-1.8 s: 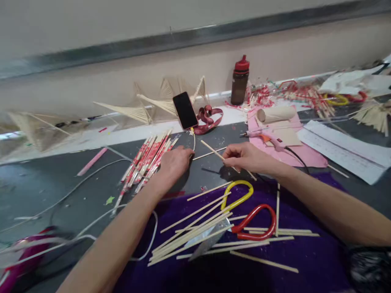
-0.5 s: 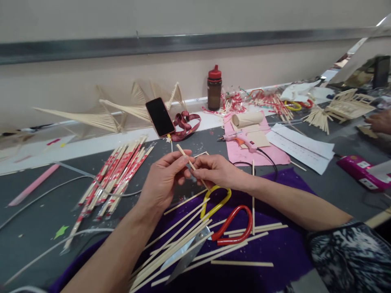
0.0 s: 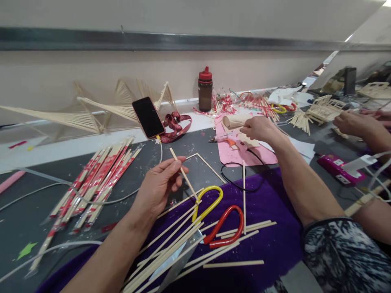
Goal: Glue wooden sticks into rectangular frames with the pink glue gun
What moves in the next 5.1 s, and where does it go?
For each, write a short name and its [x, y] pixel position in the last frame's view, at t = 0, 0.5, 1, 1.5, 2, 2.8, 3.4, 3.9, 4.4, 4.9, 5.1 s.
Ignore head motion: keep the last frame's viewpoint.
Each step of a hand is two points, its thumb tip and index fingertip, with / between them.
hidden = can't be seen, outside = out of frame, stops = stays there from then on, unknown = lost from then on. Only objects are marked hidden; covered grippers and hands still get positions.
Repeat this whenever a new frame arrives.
single wooden stick: [184, 173] [184, 178] [184, 179] [185, 180] [181, 177] [174, 175] stops
pink glue gun: [230, 138] [233, 138] [231, 137] [228, 131] [207, 121] [183, 135] [185, 136] [183, 138] [184, 137] [182, 139] [185, 135]
left hand: [182, 162]/[186, 160] [183, 165]/[185, 163] [184, 165]/[186, 164] [184, 166]/[186, 166] [181, 165]/[185, 162] [173, 162]/[178, 161] stops
right hand: [242, 130]/[246, 134] [239, 142]/[244, 144] [235, 141]/[243, 144] [235, 136]/[237, 139] [223, 137]/[217, 131] [204, 150]/[204, 147] [204, 151]/[207, 149] [204, 151]/[212, 152] [204, 152]/[212, 151] [202, 153]/[213, 152] [203, 150]/[209, 149]

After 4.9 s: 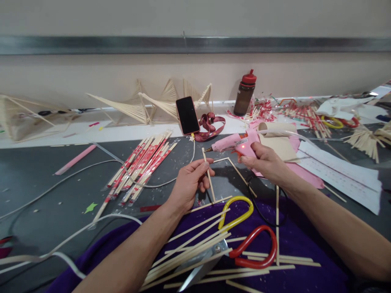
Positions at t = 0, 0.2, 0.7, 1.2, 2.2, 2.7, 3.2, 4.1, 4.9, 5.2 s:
single wooden stick: [208, 174] [209, 175] [207, 177] [207, 176] [204, 173] [220, 182] [219, 182] [203, 173] [194, 174] [199, 173]
pink glue gun: [239, 143] [243, 140] [250, 135] [254, 134] [261, 129] [261, 134] [254, 136] [273, 139] [272, 143] [272, 143]
L-shaped glued wooden sticks: [228, 158] [228, 158] [228, 158] [228, 158] [228, 158] [228, 158] [228, 158] [228, 158] [208, 165] [212, 160]
left hand: [211, 162]/[213, 161] [211, 162]/[214, 162] [214, 163]/[216, 162] [214, 165]/[216, 164] [208, 161]/[210, 158] [225, 172]/[228, 172] [227, 172]/[228, 173] [210, 164]/[214, 166] [204, 165]/[204, 160] [207, 166]/[207, 166]
right hand: [241, 158]/[251, 159] [243, 155]/[248, 155] [250, 153]/[259, 153] [253, 151]/[265, 153] [256, 143]/[252, 140] [251, 140]/[245, 139] [245, 150]/[240, 144] [274, 146]/[276, 147] [213, 163]/[213, 164] [218, 157]/[217, 157]

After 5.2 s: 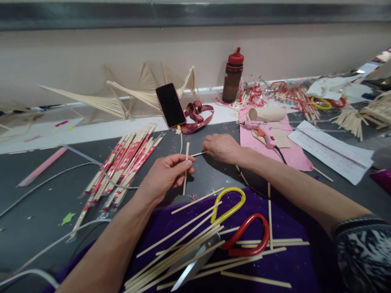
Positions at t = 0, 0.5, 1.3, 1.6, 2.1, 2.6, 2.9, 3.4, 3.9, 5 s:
single wooden stick: [186, 169] [186, 172] [190, 176] [190, 175] [191, 176] [191, 175] [184, 174] [184, 174] [183, 175] [186, 174]
L-shaped glued wooden sticks: [201, 153] [225, 147] [220, 138] [219, 136] [221, 136] [218, 137] [199, 145] [193, 148] [192, 150] [197, 148]
left hand: [194, 161]/[195, 161] [196, 163]/[195, 160] [200, 166]/[200, 162] [201, 166]/[200, 163] [201, 166]/[201, 163] [198, 162]/[199, 162] [192, 161]/[191, 159] [192, 161]/[186, 162] [189, 165]/[186, 158] [190, 162]/[188, 154]
right hand: [207, 150]/[207, 150] [224, 144]/[224, 145] [228, 149]/[231, 149] [227, 146]/[229, 148] [227, 139]/[227, 140] [202, 169]/[205, 174] [203, 143]/[204, 145] [198, 146]/[198, 147] [198, 146]/[198, 147] [201, 144]/[200, 144]

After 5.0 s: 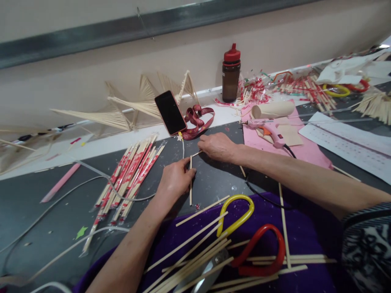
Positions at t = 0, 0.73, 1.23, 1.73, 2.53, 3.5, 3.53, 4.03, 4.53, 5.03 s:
L-shaped glued wooden sticks: [199, 153] [198, 153] [199, 153] [199, 153] [228, 139] stops
left hand: [193, 168]/[191, 160] [194, 169]/[192, 159] [194, 168]/[193, 159] [195, 168]/[192, 159] [194, 165]/[192, 163] [194, 162]/[190, 157] [194, 162]/[189, 156] [192, 164]/[190, 163] [205, 149]/[207, 146] [214, 145]/[214, 145]
right hand: [203, 148]/[203, 149] [205, 149]/[203, 150] [206, 150]/[203, 152] [206, 150]/[203, 152] [241, 136]/[236, 138] [238, 140]/[229, 141] [238, 140]/[229, 141] [240, 143]/[231, 144] [239, 141]/[231, 141] [237, 143]/[232, 144]

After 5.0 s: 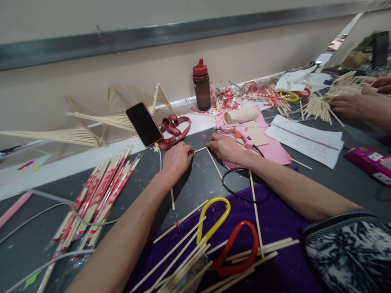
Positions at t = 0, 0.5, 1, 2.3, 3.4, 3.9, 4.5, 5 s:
single wooden stick: [172, 195] [172, 195] [172, 195] [172, 195] [169, 189] stops
left hand: [192, 154]/[193, 153] [192, 152]/[193, 154] [193, 152]/[193, 154] [193, 153]/[194, 154] [166, 165]/[171, 162] [166, 164]/[170, 160] stops

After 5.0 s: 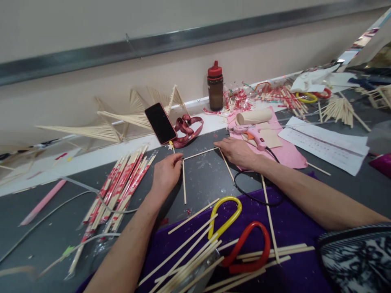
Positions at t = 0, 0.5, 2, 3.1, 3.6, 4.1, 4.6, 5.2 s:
pink glue gun: [252, 133] [252, 133] [252, 133] [252, 133] [252, 133] [252, 133] [237, 130] [251, 133]
left hand: [180, 161]/[183, 155] [179, 161]/[182, 154] [179, 161]/[182, 154] [190, 170]/[181, 178] [186, 167]/[181, 174] stops
right hand: [223, 150]/[215, 146] [223, 148]/[216, 143] [225, 144]/[218, 139] [220, 156]/[228, 158] [221, 151]/[226, 154] [220, 151]/[226, 153] [238, 128]/[243, 132] [251, 138]/[261, 141]

